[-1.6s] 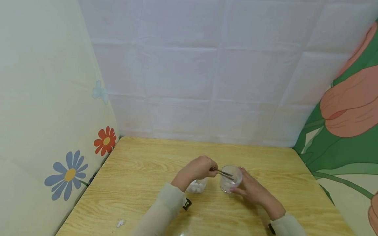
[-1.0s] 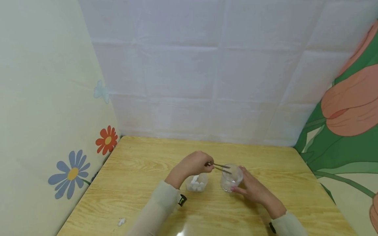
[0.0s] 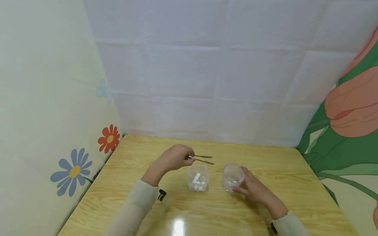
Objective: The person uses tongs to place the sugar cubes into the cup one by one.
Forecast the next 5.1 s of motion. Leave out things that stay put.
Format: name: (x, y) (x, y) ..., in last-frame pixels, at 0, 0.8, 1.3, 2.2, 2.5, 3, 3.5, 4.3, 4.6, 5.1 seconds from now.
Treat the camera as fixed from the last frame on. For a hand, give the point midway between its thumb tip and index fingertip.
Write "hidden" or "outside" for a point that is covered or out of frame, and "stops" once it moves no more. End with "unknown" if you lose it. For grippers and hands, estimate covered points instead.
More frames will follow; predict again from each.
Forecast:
metal tongs: (201, 159) (191, 165) (189, 169) (190, 174) (190, 174) (191, 174) (192, 175) stops
left hand: (196, 161) (186, 168) (185, 172) (184, 176) (185, 177) (186, 177) (188, 178) stops

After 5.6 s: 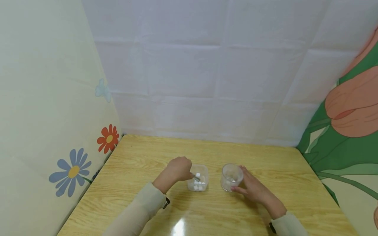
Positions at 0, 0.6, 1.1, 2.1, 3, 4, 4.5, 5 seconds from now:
metal tongs: (194, 176) (194, 177) (192, 176) (192, 169) (200, 166) (212, 165) (217, 166) (220, 167)
white sugar cube: (197, 180) (197, 179) (196, 178) (203, 171) (211, 168) (224, 167) (228, 168) (231, 170)
left hand: (190, 178) (189, 178) (189, 178) (188, 172) (195, 170) (208, 167) (212, 168) (216, 170)

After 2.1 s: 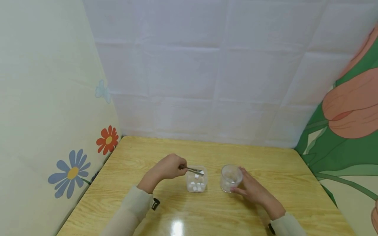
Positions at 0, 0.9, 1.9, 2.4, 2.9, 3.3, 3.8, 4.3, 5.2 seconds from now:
metal tongs: (192, 170) (200, 167) (212, 166) (216, 167) (219, 169) (221, 170) (223, 172) (225, 173) (225, 175)
white sugar cube: (202, 172) (211, 169) (224, 168) (228, 169) (230, 171) (232, 174) (233, 175) (235, 177) hidden
left hand: (188, 173) (195, 171) (207, 169) (212, 170) (215, 172) (217, 174) (219, 175) stops

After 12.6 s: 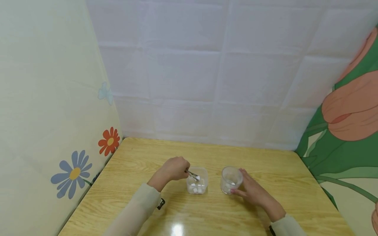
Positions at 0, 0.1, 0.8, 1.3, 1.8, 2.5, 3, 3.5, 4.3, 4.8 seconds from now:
metal tongs: (191, 175) (191, 174) (191, 172) (190, 170) (194, 167) (200, 166) (207, 166) (213, 168) (218, 171) (221, 173)
white sugar cube: (198, 178) (198, 177) (200, 175) (200, 172) (204, 170) (211, 167) (218, 168) (223, 170) (228, 174) (231, 176)
left hand: (186, 175) (186, 175) (186, 175) (186, 173) (190, 172) (196, 170) (203, 170) (208, 171) (214, 174) (216, 176)

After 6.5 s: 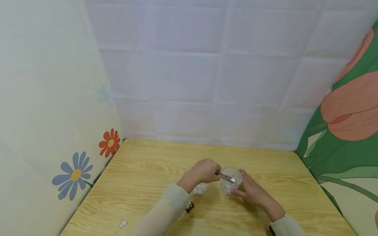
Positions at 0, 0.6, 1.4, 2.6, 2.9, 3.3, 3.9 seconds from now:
metal tongs: (224, 176) (225, 178) (224, 174) (206, 164) (202, 165) (195, 169) (192, 174)
left hand: (219, 179) (219, 178) (218, 176) (201, 167) (197, 168) (190, 171) (188, 176)

